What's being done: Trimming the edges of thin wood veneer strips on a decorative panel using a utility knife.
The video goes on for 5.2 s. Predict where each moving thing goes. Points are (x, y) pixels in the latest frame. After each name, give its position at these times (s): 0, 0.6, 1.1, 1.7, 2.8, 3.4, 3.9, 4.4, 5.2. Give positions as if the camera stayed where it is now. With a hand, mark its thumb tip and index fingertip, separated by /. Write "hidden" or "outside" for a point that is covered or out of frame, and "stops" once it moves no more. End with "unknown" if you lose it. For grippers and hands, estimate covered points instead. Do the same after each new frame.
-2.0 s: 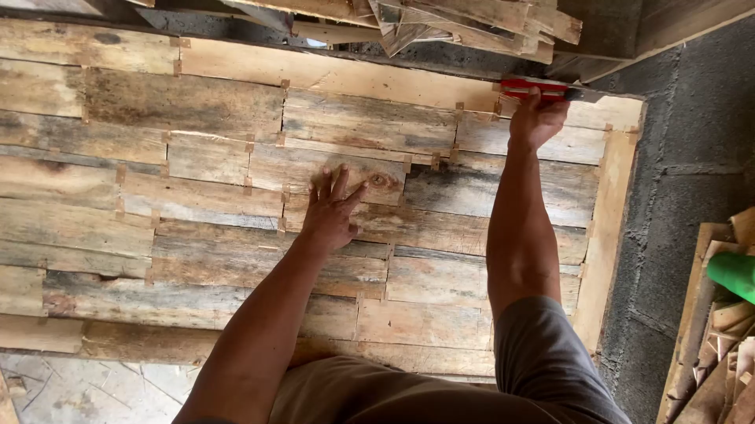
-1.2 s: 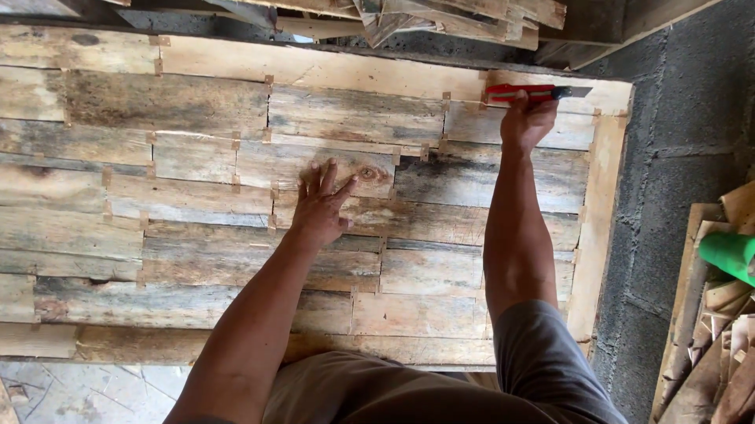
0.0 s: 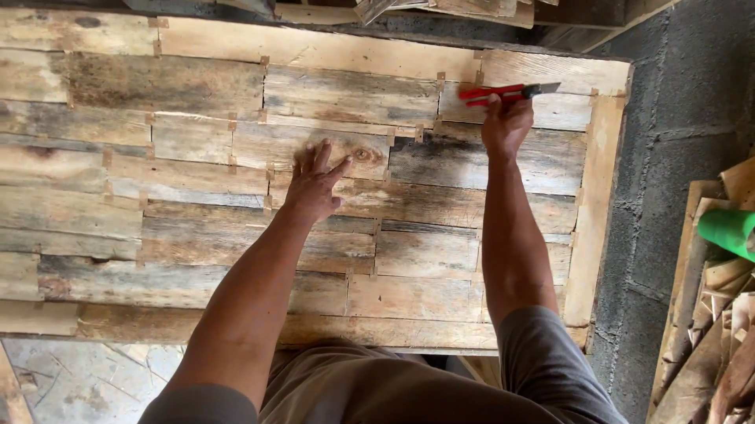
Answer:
red utility knife: (507, 93) (443, 234) (505, 277) (531, 234) (509, 234) (504, 238) (550, 231) (551, 229) (548, 244)
left hand: (341, 202)/(351, 159) (349, 189)/(358, 141) (367, 192)/(370, 158) (409, 305)/(413, 261) (408, 310)/(409, 262) stops
right hand: (497, 93)/(504, 91) (434, 235)/(439, 232) (498, 272)/(501, 270) (520, 229)/(526, 230) (498, 233)/(505, 232) (495, 240)/(497, 238) (541, 227)/(549, 227) (541, 226)/(548, 226) (539, 244)/(542, 242)

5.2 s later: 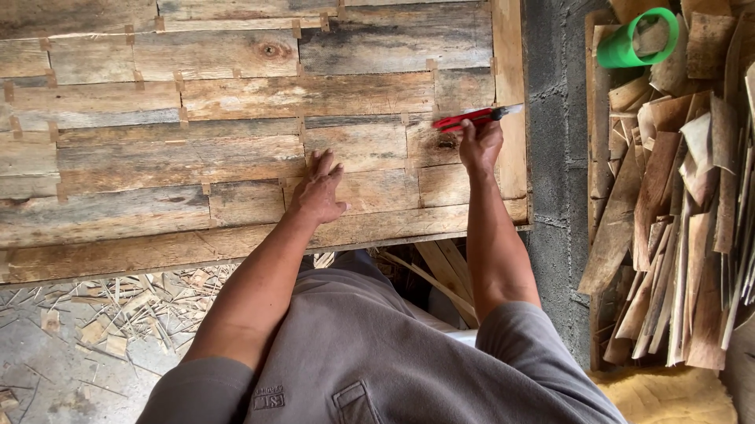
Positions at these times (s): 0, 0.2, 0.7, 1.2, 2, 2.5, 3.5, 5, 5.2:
red utility knife: (477, 117) (485, 108) (497, 99) (498, 102) (495, 113) (491, 117) (430, 149) (437, 161) (432, 161)
left hand: (348, 209)/(339, 165) (348, 209)/(339, 166) (349, 208)/(340, 167) (348, 206)/(339, 165) (348, 205)/(339, 166) (347, 203)/(340, 165) (355, 243)/(343, 191) (345, 248)/(338, 185) (344, 248)/(338, 186)
right hand: (469, 120)/(471, 116) (479, 103)/(479, 105) (489, 98)/(494, 93) (490, 103)/(495, 100) (487, 115)/(489, 111) (482, 117)/(484, 113) (421, 148)/(425, 147) (429, 161)/(435, 159) (422, 162)/(427, 162)

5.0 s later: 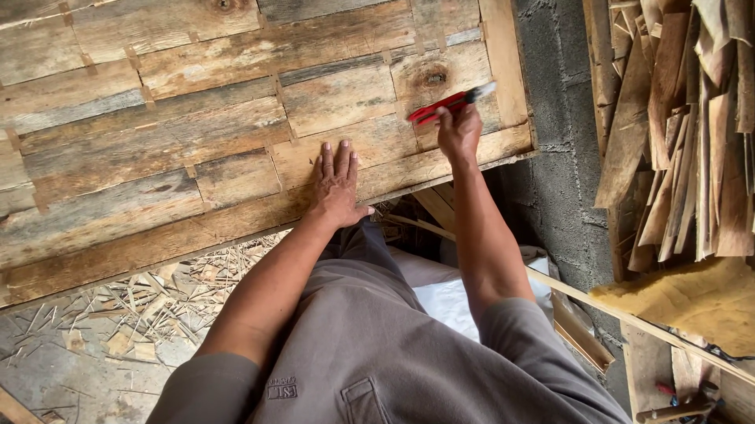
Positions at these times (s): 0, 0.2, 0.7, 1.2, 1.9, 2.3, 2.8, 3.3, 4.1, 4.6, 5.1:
red utility knife: (449, 104) (444, 105) (442, 93) (460, 133) (466, 144) (530, 156) (529, 137) (539, 147) (521, 75) (521, 32) (511, 29)
left hand: (371, 212)/(352, 149) (370, 213)/(352, 150) (369, 213)/(352, 149) (389, 222)/(382, 166) (388, 227)/(393, 170) (379, 229)/(390, 176) (383, 234)/(384, 182) (386, 236)/(385, 182) (400, 227)/(395, 179) (383, 163)/(367, 138) (377, 158)/(360, 110)
right hand: (442, 105)/(447, 102) (434, 108)/(439, 107) (433, 96)/(437, 92) (449, 136)/(455, 133) (457, 143)/(462, 145) (529, 152)/(534, 152) (524, 136)/(530, 141) (533, 140)/(536, 144) (513, 70)/(515, 75) (515, 30)/(520, 36) (509, 27)/(513, 25)

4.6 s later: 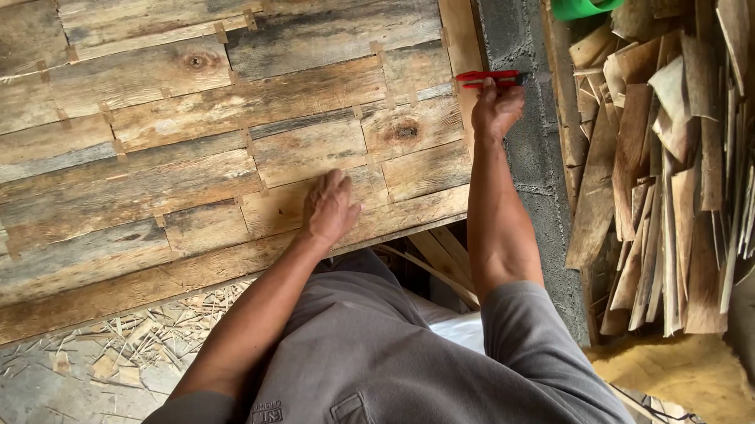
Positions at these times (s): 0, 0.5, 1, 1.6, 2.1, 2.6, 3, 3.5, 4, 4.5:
red utility knife: (497, 79) (485, 77) (488, 66) (424, 73) (341, 138) (239, 204) (204, 214) (205, 207) (187, 210) (185, 231)
left hand: (357, 210)/(342, 185) (351, 204)/(333, 158) (352, 211)/(336, 161) (355, 214)/(338, 160) (320, 202)/(318, 197) (162, 267)/(170, 277) (26, 331)/(34, 326) (17, 338)/(15, 334) (30, 265)/(31, 265) (53, 232)/(45, 235)
right hand: (490, 77)/(496, 82) (483, 76)/(487, 75) (482, 68)/(487, 64) (430, 96)/(431, 88) (353, 155)/(353, 146) (261, 211)/(258, 201) (227, 217)/(231, 209) (229, 207)/(230, 191) (204, 204)/(221, 201) outside

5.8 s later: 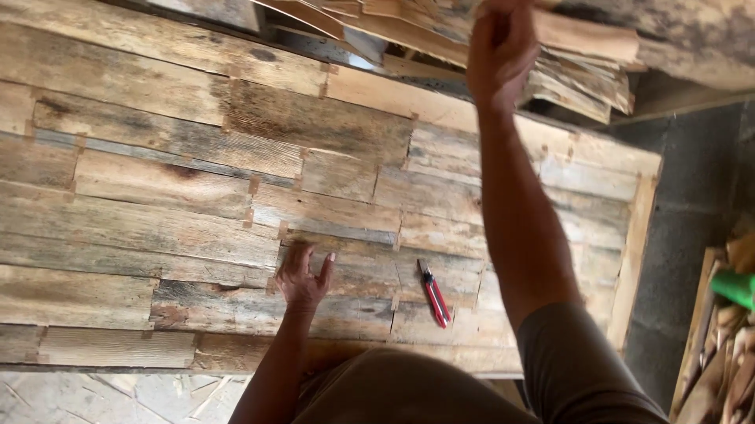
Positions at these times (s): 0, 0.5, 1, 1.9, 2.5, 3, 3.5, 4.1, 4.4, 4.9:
small piece of brown paper tape: hidden (426, 298) (499, 330) (720, 305) (700, 280) (695, 282) (704, 285) (696, 282) (691, 280) (684, 277)
left hand: (330, 250)/(317, 249) (418, 286)/(421, 284) (482, 318)/(480, 318) (713, 301)/(705, 305) (698, 279)/(684, 260) (688, 270)/(661, 254) (707, 276)/(688, 265) (685, 273)/(674, 272) (684, 270)/(672, 266) (680, 275)/(666, 278)
right hand: (495, 5)/(490, 14) (436, 299)/(436, 295) (520, 340)/(524, 337) (726, 312)/(728, 314) (721, 296)/(720, 295) (726, 297)/(722, 296) (718, 290)/(717, 289) (696, 320)/(712, 280) (677, 315)/(703, 279) (697, 319)/(691, 311)

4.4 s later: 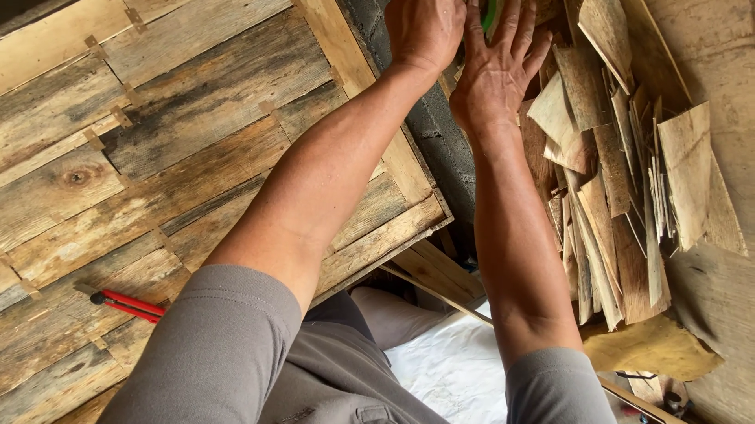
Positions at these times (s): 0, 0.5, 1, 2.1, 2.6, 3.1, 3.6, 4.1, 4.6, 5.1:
small piece of brown paper tape: (443, 18) (420, 28) (335, 234) (385, 263) (383, 262) (380, 183) (344, 140) (338, 146) stops
left hand: outside/(447, 0) (406, 32)/(403, 51) (335, 237)/(332, 239) (330, 232)/(329, 209) (335, 239)/(325, 209) (354, 221)/(335, 178) (351, 215)/(327, 167) (344, 220)/(331, 171) stops
right hand: (488, 81)/outside (476, 82)/(460, 78) (342, 232)/(344, 222) (385, 268)/(391, 264) (384, 266)/(389, 262) (385, 180)/(386, 169) (347, 133)/(349, 114) (345, 134)/(342, 116) (351, 123)/(359, 107) (342, 140)/(360, 113)

